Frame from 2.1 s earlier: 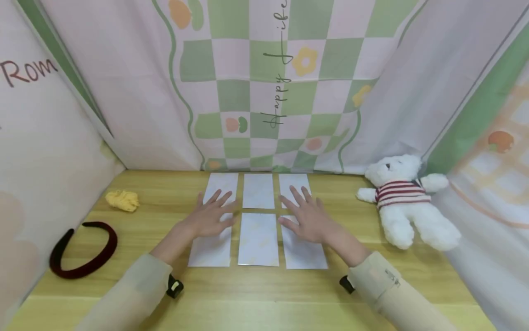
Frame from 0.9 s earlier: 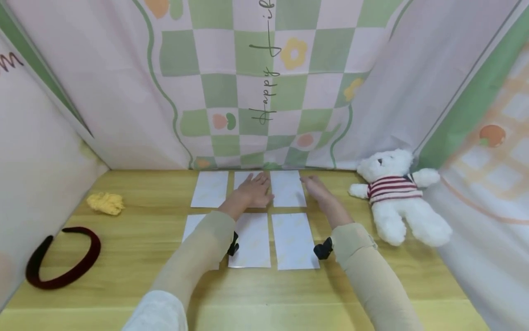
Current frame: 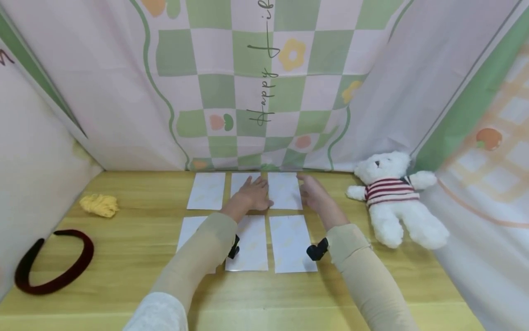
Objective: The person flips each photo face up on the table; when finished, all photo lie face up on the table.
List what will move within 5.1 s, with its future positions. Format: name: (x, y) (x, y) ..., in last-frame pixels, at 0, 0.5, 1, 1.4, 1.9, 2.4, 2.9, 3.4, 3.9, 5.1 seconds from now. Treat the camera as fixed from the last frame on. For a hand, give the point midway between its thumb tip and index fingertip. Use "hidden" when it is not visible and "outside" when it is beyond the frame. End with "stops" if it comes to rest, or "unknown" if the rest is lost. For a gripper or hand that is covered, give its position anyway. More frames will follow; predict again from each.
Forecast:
left hand: (282, 192) (282, 191) (285, 193) (286, 195) (294, 188) (291, 167) (294, 171) (291, 174) (280, 180) (287, 197)
right hand: (308, 177) (313, 178) (310, 180) (309, 181) (306, 174) (306, 171) (291, 179) (290, 191) (294, 198) unknown

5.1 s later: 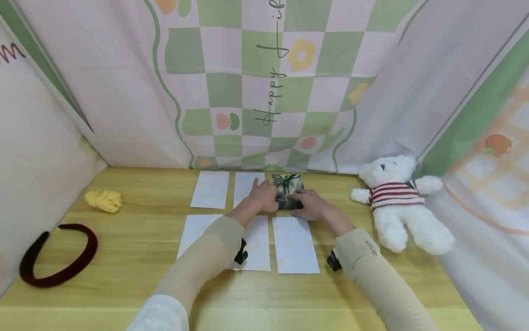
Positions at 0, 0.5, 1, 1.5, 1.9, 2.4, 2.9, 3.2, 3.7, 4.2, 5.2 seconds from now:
left hand: (290, 198) (290, 199) (289, 197) (271, 185) (252, 187) (251, 192) (252, 192) (252, 192) (252, 192) (252, 192) (264, 179)

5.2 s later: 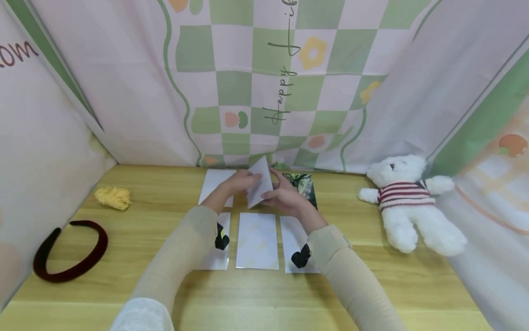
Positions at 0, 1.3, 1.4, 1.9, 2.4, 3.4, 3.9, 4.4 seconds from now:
left hand: (271, 178) (257, 162) (255, 164) (252, 175) (261, 188) (261, 193) (261, 190) (238, 182)
right hand: (278, 181) (266, 190) (267, 193) (272, 199) (273, 205) (266, 199) (267, 198) (252, 186)

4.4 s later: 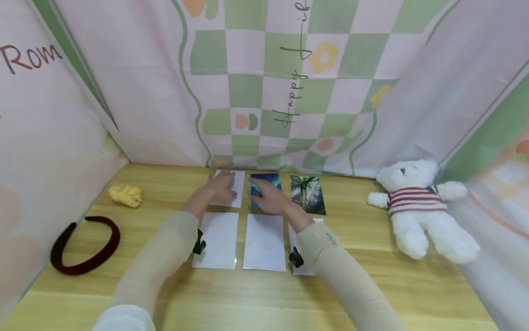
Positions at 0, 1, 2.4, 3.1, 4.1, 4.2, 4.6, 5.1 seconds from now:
left hand: (246, 183) (226, 191) (226, 191) (231, 189) (242, 181) (242, 179) (244, 176) (242, 167)
right hand: (260, 187) (247, 190) (250, 180) (253, 181) (244, 186) (244, 187) (243, 186) (239, 187)

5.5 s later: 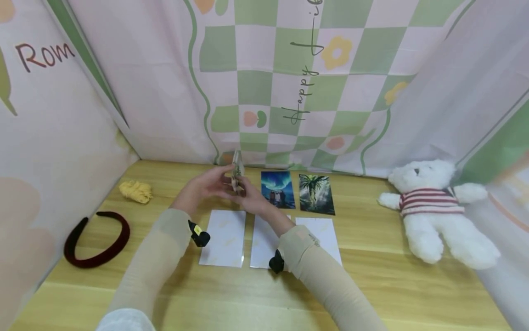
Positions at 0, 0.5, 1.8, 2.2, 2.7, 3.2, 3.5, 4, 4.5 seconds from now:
potted plant photo: (236, 172) (232, 175) (229, 186) stops
left hand: (248, 169) (237, 168) (231, 184) (232, 184) (233, 184) (246, 184) (275, 195) (309, 229) (312, 246)
right hand: (243, 184) (242, 188) (245, 200) (245, 202) (245, 201) (257, 194) (279, 203) (320, 232) (336, 239)

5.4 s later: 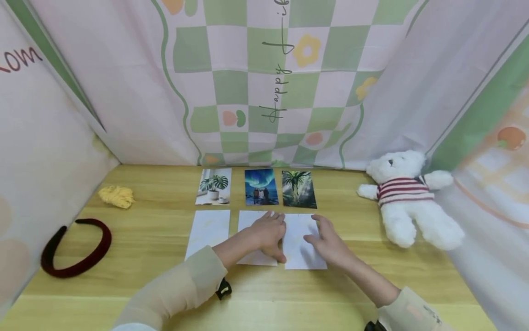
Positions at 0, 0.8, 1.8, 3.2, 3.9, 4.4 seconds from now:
right hand: (319, 224) (335, 219) (316, 236) (306, 235) (312, 244) (314, 249)

